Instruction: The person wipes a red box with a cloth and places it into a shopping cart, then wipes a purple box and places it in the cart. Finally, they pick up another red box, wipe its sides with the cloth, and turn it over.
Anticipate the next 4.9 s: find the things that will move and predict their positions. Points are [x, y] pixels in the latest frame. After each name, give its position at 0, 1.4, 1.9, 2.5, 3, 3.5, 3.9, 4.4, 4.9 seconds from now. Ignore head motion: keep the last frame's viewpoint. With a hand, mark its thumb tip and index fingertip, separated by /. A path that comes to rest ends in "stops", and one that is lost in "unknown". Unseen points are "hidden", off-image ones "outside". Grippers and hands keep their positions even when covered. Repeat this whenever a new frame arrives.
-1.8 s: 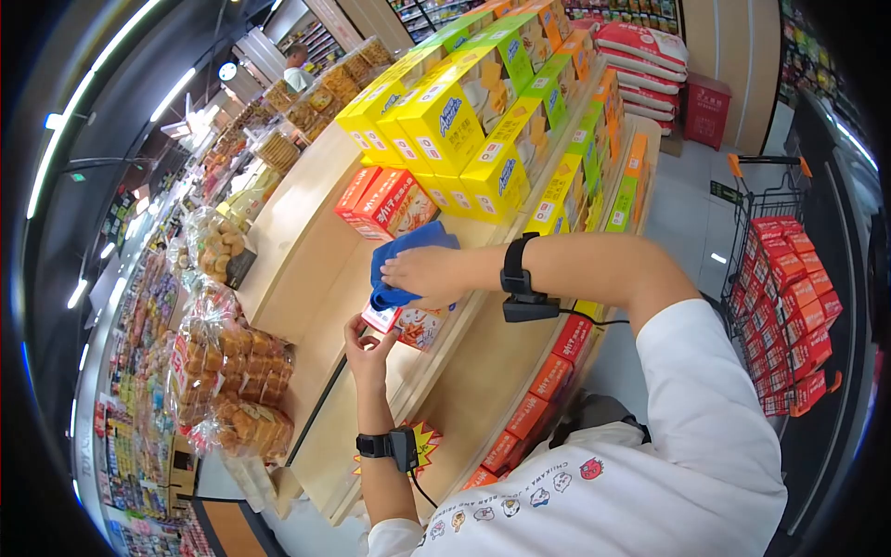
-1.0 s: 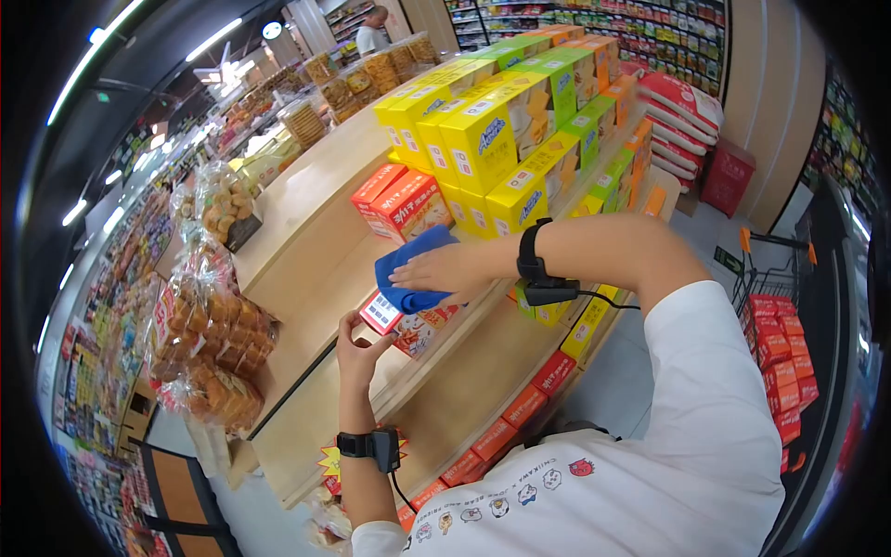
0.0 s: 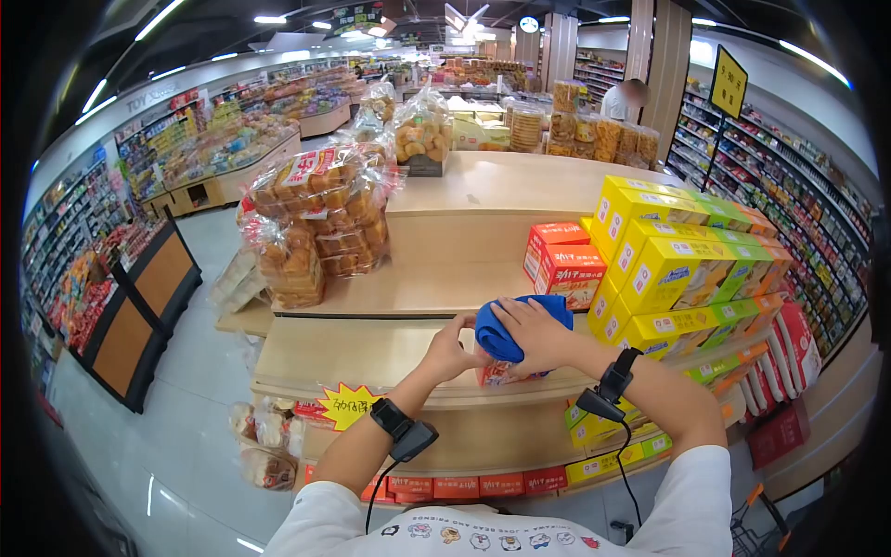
blue cloth: [522, 323] [482, 314] [477, 312] [488, 304] [475, 305] [502, 301] [490, 307] [462, 309] [466, 321]
red snack box with a purple side: [507, 365] [469, 358] [472, 362] [473, 358] [482, 357] [475, 350] [475, 352] [450, 343] [428, 338]
left hand: [491, 361]/[480, 318] [464, 363]/[444, 321] [462, 361]/[445, 312] [465, 361]/[446, 326] [466, 365]/[454, 317] [469, 361]/[447, 324] [467, 363]/[446, 323] [451, 351]/[432, 309] [408, 345]/[393, 302]
right hand: [509, 371]/[495, 306] [473, 357]/[457, 315] [455, 354]/[441, 311] [464, 345]/[455, 301] [442, 349]/[434, 306] [473, 326]/[469, 289] [460, 335]/[456, 297] [456, 354]/[434, 295] [448, 350]/[455, 302]

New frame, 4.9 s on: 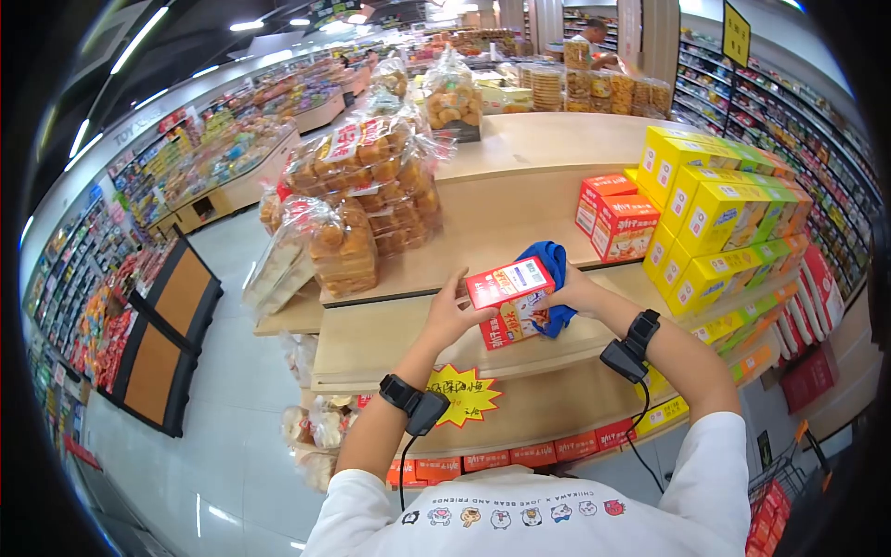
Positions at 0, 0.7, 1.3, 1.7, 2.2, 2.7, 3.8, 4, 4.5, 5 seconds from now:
blue cloth: [548, 278] [512, 275] [535, 275] [498, 276] [500, 274] [502, 275] [500, 278] [499, 275] [489, 279] [518, 268]
red snack box with a purple side: [512, 302] [510, 320] [511, 308] [514, 315] stops
left hand: [494, 312]/[466, 270] [498, 314]/[480, 276] [498, 316]/[479, 278] [499, 317]/[479, 279] [496, 297]/[472, 263] [492, 298]/[485, 290] [459, 289]/[457, 290] [485, 304]/[461, 277] [493, 315]/[464, 276] [493, 315]/[456, 270]
right hand: [536, 310]/[532, 261] [516, 299]/[491, 284] [530, 260]/[524, 265] [498, 257]/[495, 266] [504, 256]/[495, 264] [506, 264]/[498, 269] [507, 263]/[505, 271] [512, 264]/[505, 271] [499, 272]/[492, 274] [492, 310]/[486, 272]

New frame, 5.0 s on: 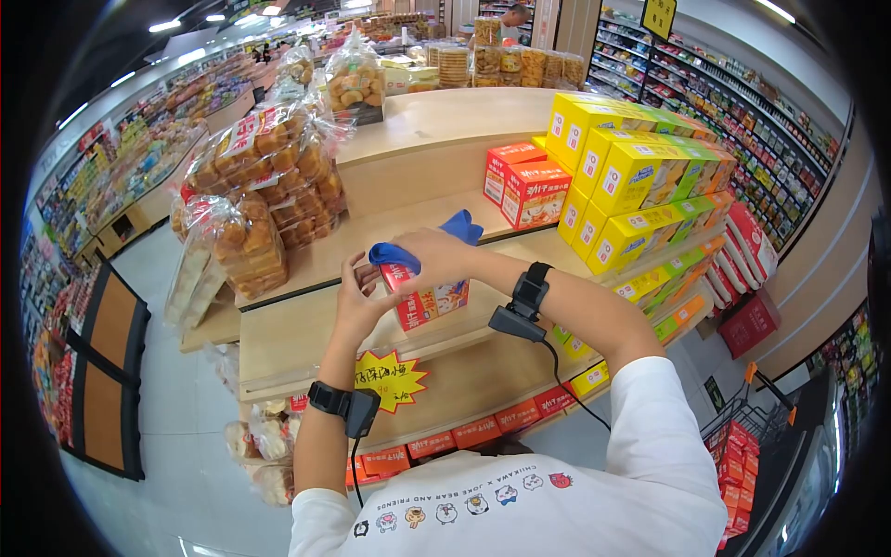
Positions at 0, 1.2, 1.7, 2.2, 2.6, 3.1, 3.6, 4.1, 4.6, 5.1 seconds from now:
blue cloth: [425, 242] [433, 235] [427, 248] [441, 242] [433, 235] [454, 303] [441, 297] [435, 352] [407, 377] [446, 426]
red snack box with a purple side: [429, 294] [434, 285] [427, 293] [427, 286] [414, 286] [422, 321] [448, 358] [394, 415] [437, 468] [522, 477]
left hand: [404, 294]/[363, 253] [424, 292]/[392, 261] [423, 291]/[392, 256] [424, 297]/[393, 264] [430, 305]/[395, 257] [437, 408]/[445, 420] [428, 430]/[449, 440] [393, 474]/[417, 483] [420, 530]/[445, 552] [468, 545]/[490, 552]
right hand: [402, 289]/[393, 251] [458, 246]/[430, 236] [417, 286]/[393, 257] [434, 269]/[420, 242] [436, 287]/[405, 243] [498, 418]/[428, 343] [480, 354]/[415, 324] [480, 424]/[437, 421] [408, 373]/[396, 383] [484, 398]/[450, 438]

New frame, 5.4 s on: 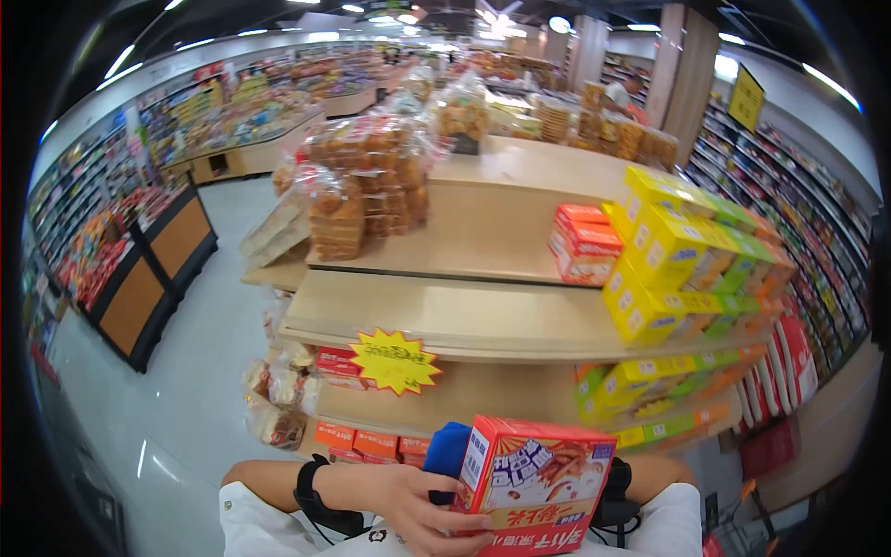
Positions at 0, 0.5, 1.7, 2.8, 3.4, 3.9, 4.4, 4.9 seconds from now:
blue cloth: [448, 454] [706, 545] outside hidden hidden hidden hidden hidden
red snack box with a purple side: [535, 486] [689, 520] outside hidden hidden hidden hidden hidden
left hand: [461, 523]/[463, 533] [641, 544]/[643, 550] outside unknown
right hand: [557, 425]/[515, 438] [714, 532]/[695, 514] outside unknown

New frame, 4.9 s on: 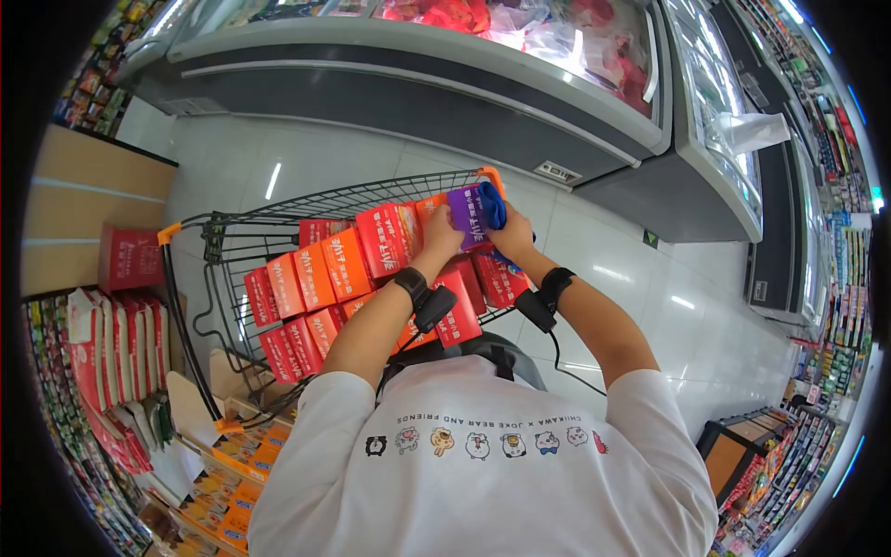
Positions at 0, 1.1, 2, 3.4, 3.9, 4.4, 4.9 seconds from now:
blue cloth: [491, 209] [481, 209] [594, 318] outside outside [533, 551] hidden
left hand: [465, 232]/[451, 208] [474, 232]/[470, 223] [576, 361]/[549, 320] outside outside [563, 550]/[565, 551] [595, 555]/outside
right hand: [487, 226]/[494, 202] [482, 216]/[486, 204] [624, 300]/[582, 290] outside outside outside/[526, 555] [550, 556]/outside

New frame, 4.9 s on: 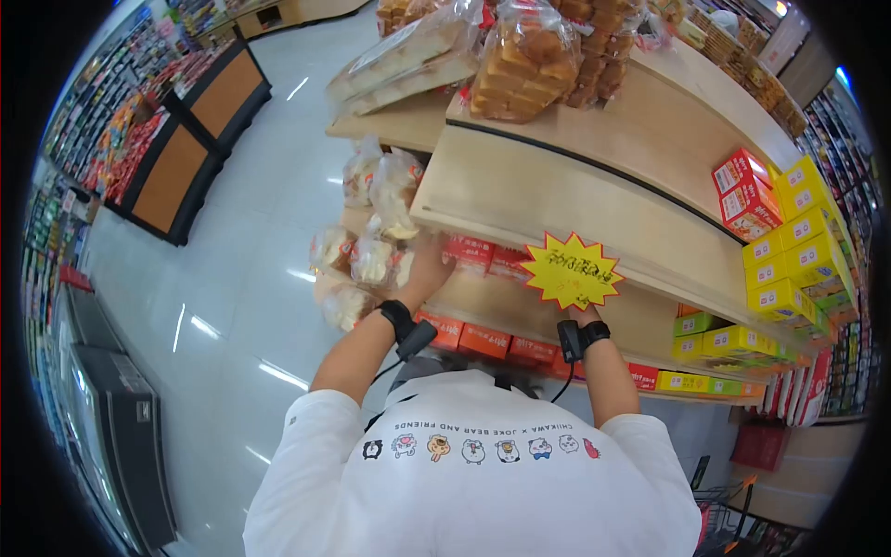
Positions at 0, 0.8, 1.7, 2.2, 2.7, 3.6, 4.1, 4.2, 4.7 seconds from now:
blue cloth: hidden hidden [709, 366] [736, 309] [742, 317] [735, 290] [709, 271] [715, 277] [729, 280]
red snack box: [511, 265] [519, 279] [669, 381] [683, 309] [688, 291] [674, 291] [685, 295] [669, 298] [674, 296]
left hand: [451, 257]/[445, 236] [505, 272]/[515, 250] [615, 390]/[620, 373] [674, 329]/[688, 269] [674, 315]/[683, 259] [670, 318]/[677, 264] [676, 311]/[691, 268] [669, 315]/[678, 263] [670, 315]/[676, 266]
right hand: [550, 302]/[554, 287] [534, 307]/[539, 290] [698, 392]/[712, 363] [721, 344]/[743, 311] [741, 321]/[751, 309] [719, 286]/[736, 279] [685, 279]/[698, 257] [691, 276]/[707, 255] [704, 275]/[723, 265]

